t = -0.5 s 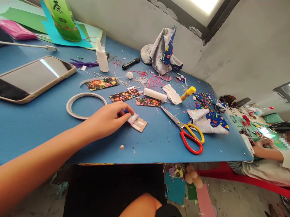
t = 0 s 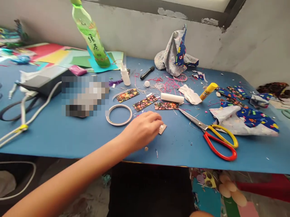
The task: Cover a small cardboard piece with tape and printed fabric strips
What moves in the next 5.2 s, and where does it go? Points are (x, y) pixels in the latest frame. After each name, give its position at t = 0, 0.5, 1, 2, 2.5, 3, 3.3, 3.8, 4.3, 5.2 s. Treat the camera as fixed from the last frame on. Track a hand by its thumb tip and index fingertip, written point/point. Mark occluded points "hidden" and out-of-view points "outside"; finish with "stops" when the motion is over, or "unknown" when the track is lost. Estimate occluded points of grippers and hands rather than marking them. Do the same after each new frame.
left hand: (160, 125)/(160, 126) (159, 132)/(158, 132) (162, 126)/(161, 127) (163, 129)/(161, 127) (162, 128)/(161, 123) (161, 127)/(160, 123) (162, 128)/(160, 124) (160, 126)/(160, 123) (160, 127)/(161, 126) (162, 126)/(159, 130)

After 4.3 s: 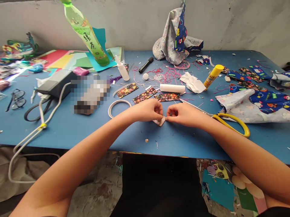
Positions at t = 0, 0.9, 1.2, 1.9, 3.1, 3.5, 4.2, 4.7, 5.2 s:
small cardboard piece with blue printed fabric: (159, 121) (161, 121) (161, 122) (160, 121) (161, 121) (157, 118) (154, 116) (159, 121) (160, 123)
left hand: (160, 119)/(161, 118) (162, 118)/(159, 122) (162, 117)/(161, 120) (157, 116)/(160, 119) (158, 116)/(162, 118) (158, 104)/(157, 106) (148, 92)/(149, 95) (157, 123)/(160, 126) (157, 123)/(160, 126)
right hand: (167, 119)/(168, 120) (167, 119)/(169, 120) (167, 119)/(169, 120) (168, 119)/(170, 119) (168, 118)/(171, 119) (166, 119)/(169, 119) (166, 116)/(162, 116) (163, 119)/(161, 121) (164, 120)/(161, 120)

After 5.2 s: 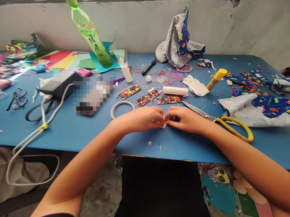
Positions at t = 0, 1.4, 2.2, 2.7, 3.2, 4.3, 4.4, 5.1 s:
left hand: (161, 125)/(163, 129) (162, 121)/(162, 121) (154, 123)/(159, 126) (157, 125)/(158, 125) (162, 126)/(161, 127) (158, 125)/(162, 127) (158, 125)/(162, 127) (159, 127)/(160, 126)

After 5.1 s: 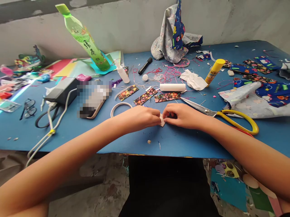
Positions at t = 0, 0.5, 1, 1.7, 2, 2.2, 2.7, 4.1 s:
small cardboard piece with blue printed fabric: (162, 121) (162, 121) (160, 120) (160, 120) (161, 120) (162, 120) (161, 120) (154, 116)
left hand: (158, 125)/(159, 124) (158, 124)/(157, 123) (160, 122)/(158, 121) (157, 119)/(158, 119) (159, 121)/(159, 122) (159, 122)/(160, 123) (160, 121)/(160, 123) (149, 111)/(153, 107)

